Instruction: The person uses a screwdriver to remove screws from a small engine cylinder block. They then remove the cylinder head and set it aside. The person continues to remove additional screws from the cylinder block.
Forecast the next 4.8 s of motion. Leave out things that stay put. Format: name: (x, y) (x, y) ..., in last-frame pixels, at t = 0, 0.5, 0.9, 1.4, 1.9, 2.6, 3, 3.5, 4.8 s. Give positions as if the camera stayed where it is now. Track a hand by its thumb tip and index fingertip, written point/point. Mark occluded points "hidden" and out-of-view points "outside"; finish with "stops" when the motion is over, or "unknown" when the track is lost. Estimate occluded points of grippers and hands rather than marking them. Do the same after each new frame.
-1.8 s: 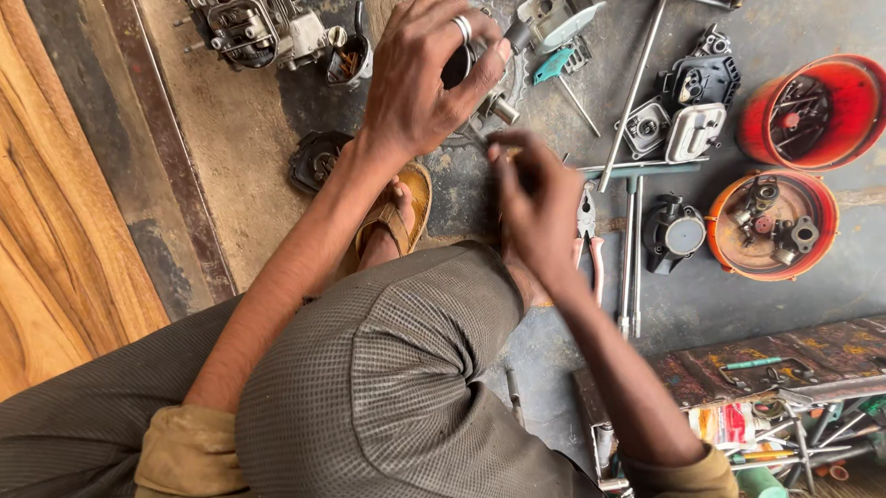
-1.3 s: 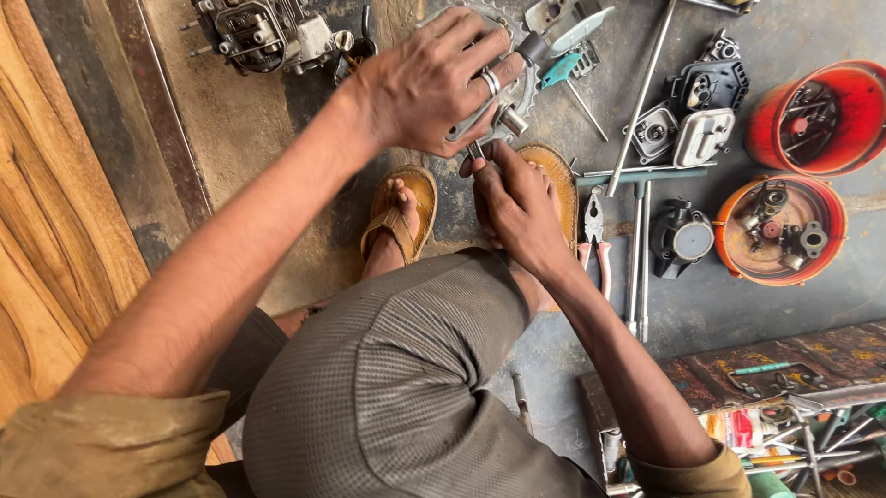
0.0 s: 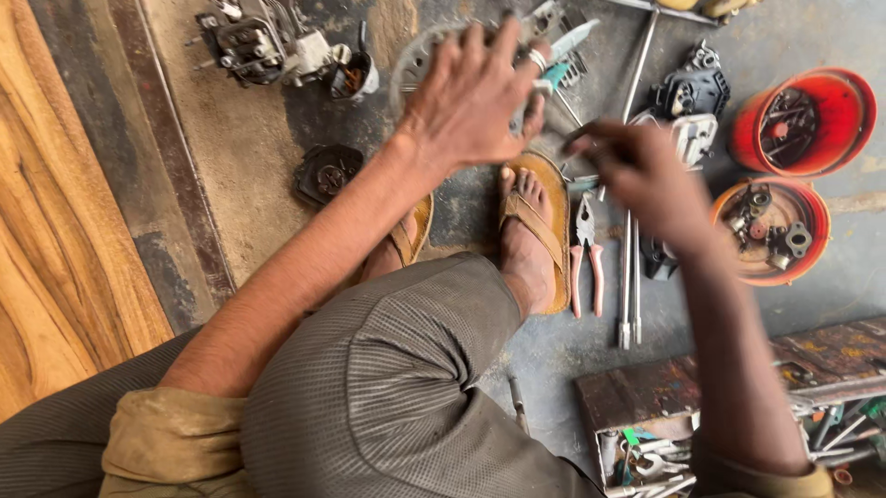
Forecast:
metal gearbox housing with sprocket: (478, 90) (473, 94) (470, 97) (469, 100) (468, 101) (459, 94) (464, 84) hidden (462, 79)
open-end wrench: (568, 133) (523, 142) (514, 138) (504, 135) (492, 130) (529, 129) (510, 151) (511, 136) (520, 168)
right hand: (590, 153)/(570, 151) (535, 154)/(529, 135) (523, 145)/(518, 130) (511, 146)/(510, 130) (501, 144)/(500, 127) (540, 144)/(535, 130) (519, 153)/(521, 147) (514, 139)/(518, 133) (510, 168)/(531, 187)

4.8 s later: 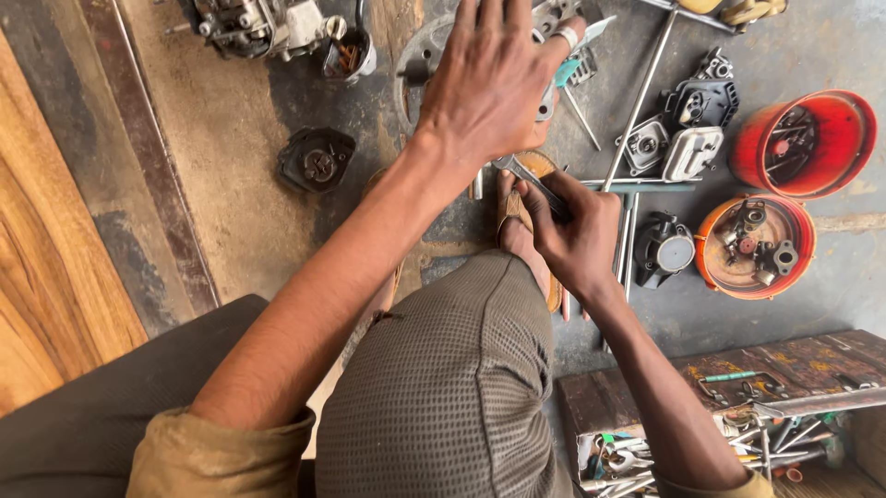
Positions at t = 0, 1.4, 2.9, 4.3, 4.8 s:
metal gearbox housing with sprocket: (478, 83) (518, 87) (503, 99) (493, 92) (476, 99)
open-end wrench: (534, 184) (561, 180) (520, 168) (523, 174) hidden
left hand: (522, 91)/(564, 16) (556, 55)/outside (523, 74)/(509, 48) (525, 84)/(507, 74) (534, 97)/(530, 42)
right hand: (524, 183)/(543, 204) (566, 184)/(565, 176) (507, 174)/(573, 146) (522, 170)/(570, 165) (642, 125)/(666, 133)

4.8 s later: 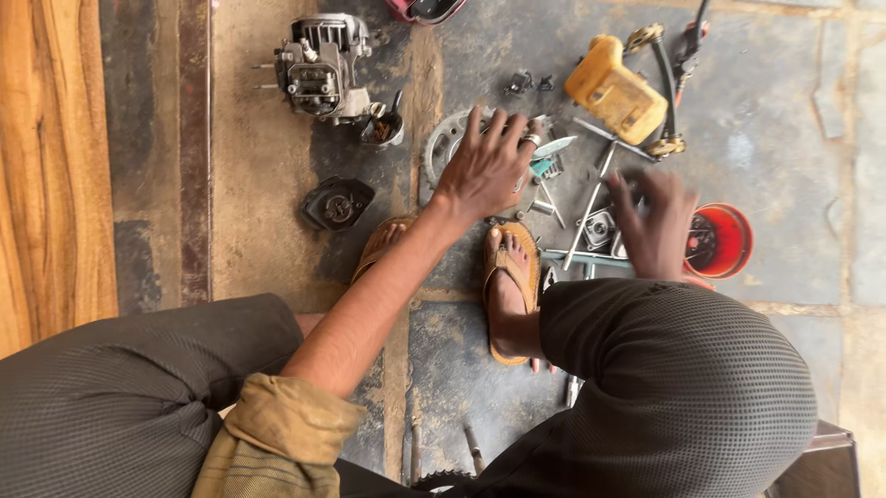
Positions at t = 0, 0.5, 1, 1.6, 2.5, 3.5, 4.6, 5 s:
metal gearbox housing with sprocket: (485, 159) (492, 157) (498, 153) (521, 155) (440, 136) (456, 128) (461, 104) (461, 104)
square metal gearbox cover: (599, 230) (599, 230) (599, 230) (599, 230) (599, 230) (599, 230) (644, 200) (563, 90)
left hand: (528, 163)/(529, 123) (533, 164)/(517, 110) (533, 164)/(527, 104) (483, 136)/(486, 135) (406, 150)/(426, 143) (417, 188)/(427, 181) (374, 187)/(385, 183) (382, 141)/(388, 127)
right hand: (608, 188)/(624, 197) (656, 297)/(682, 298) (733, 328)/(781, 293) (605, 224)/(650, 68) (516, 182)/(486, 138) (650, 178)/(649, 155) (637, 229)/(662, 189) (591, 148)/(597, 79)

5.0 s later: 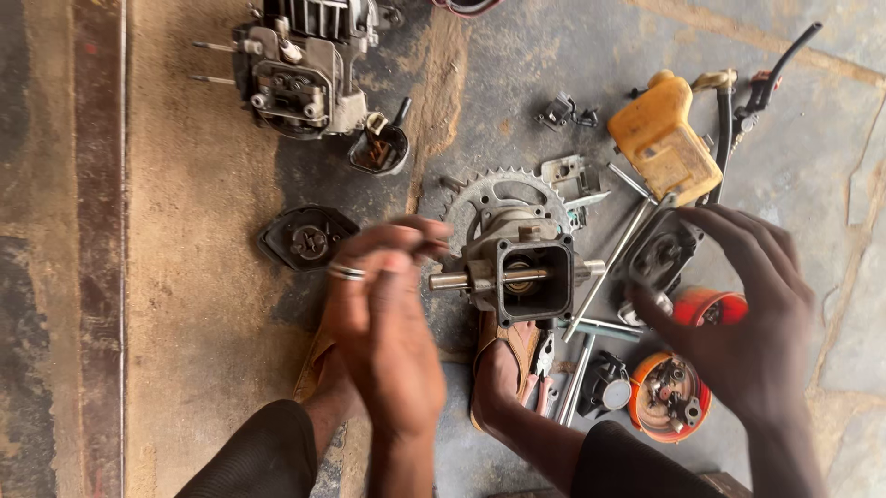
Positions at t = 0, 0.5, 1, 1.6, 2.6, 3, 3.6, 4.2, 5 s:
square metal gearbox cover: (662, 253) (467, 286) (444, 294) (509, 295) (531, 280) (533, 275) (538, 273) (525, 275) (525, 275)
handful of dark bolts: hidden (473, 286) (495, 270) (648, 301) hidden hidden (630, 277) (515, 327) (460, 311)
left hand: (392, 262)/(405, 241) (402, 259)/(480, 209) (393, 292)/(433, 214) (562, 290)/(503, 237) (502, 266)/(498, 232) (511, 277)/(491, 219) (497, 261)/(491, 223) (454, 266)/(521, 257) (426, 254)/(499, 221)
right hand: (646, 294)/(687, 223) (507, 336)/(511, 226) (525, 245)/(486, 249) (679, 262)/(661, 275) (601, 281)/(590, 309) (593, 276)/(601, 312) (601, 289)/(604, 269) (525, 371)/(484, 301) (565, 301)/(565, 272)

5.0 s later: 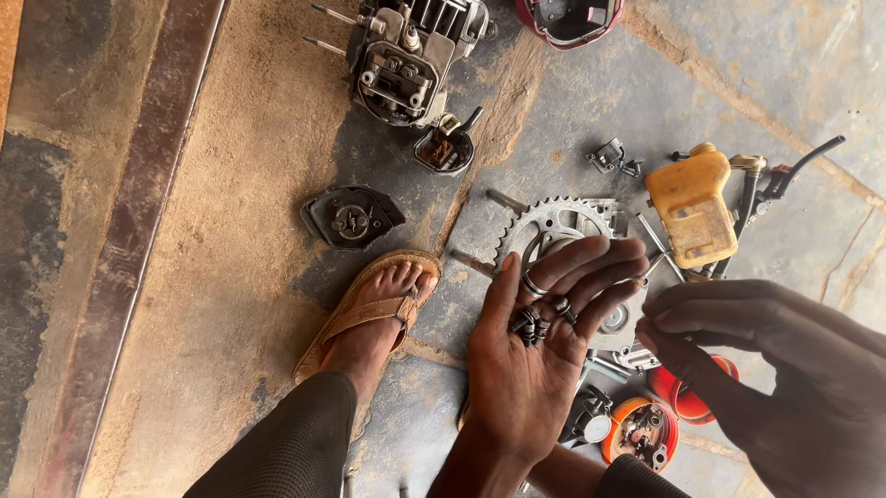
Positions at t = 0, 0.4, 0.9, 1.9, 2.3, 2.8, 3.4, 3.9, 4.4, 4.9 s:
handful of dark bolts: (534, 322) (543, 326) (528, 301) (505, 326) (507, 318) (473, 306) hidden hidden hidden (400, 288)
single socket-head bolt: hidden hidden (612, 318) (658, 300) (676, 288) (665, 305) (530, 282) (424, 264) (508, 261) (608, 258)
left hand: (508, 256)/(603, 242) (505, 257)/(608, 220) (490, 256)/(555, 214) (470, 274)/(543, 260) (491, 284)/(543, 231) (456, 271)/(508, 223) (489, 289)/(567, 270) (447, 292)/(525, 278) (434, 301)/(511, 298) (382, 266)/(399, 259)
right hand: (649, 339)/(663, 310) (556, 374)/(560, 321) (612, 345)/(611, 308) (664, 313)/(662, 306) (695, 309)/(681, 285) (684, 326)/(666, 298) (559, 289)/(556, 263) (427, 280)/(432, 255) (488, 250)/(480, 232) (630, 272)/(618, 241)

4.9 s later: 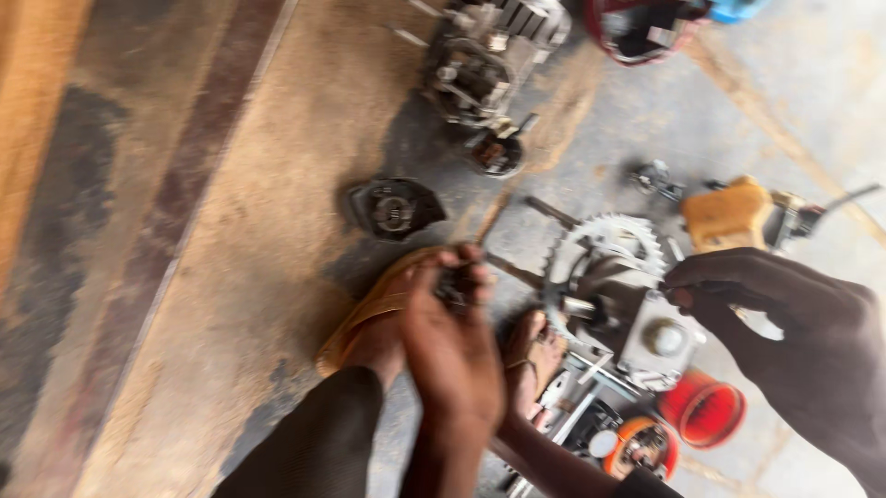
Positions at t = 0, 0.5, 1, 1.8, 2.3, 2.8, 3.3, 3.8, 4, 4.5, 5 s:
handful of dark bolts: (454, 285) (506, 279) (508, 277) (504, 279) (516, 279) (525, 277) (522, 276) (523, 277) (522, 275) (513, 274) (535, 271)
single socket-head bolt: (664, 288) (702, 307) (685, 311) (669, 314) (672, 299) hidden hidden hidden (665, 297) (672, 299) (679, 300)
left hand: (439, 261)/(458, 257) (484, 255)/(505, 256) (487, 254)/(506, 255) (483, 254)/(503, 253) (496, 252)/(514, 257) (507, 252)/(524, 255) (505, 252)/(521, 253) (506, 252)/(524, 253) (503, 251)/(522, 251) (495, 249)/(512, 250) (517, 246)/(534, 243)
right hand: (685, 305)/(679, 273) (713, 333)/(721, 298) (693, 332)/(703, 319) (670, 319)/(691, 326) (672, 322)/(682, 326) (665, 319)/(680, 318) (681, 329)/(687, 309) (700, 339)/(716, 310) (677, 330)/(690, 304) (679, 322)/(694, 307) (677, 314)/(690, 319)

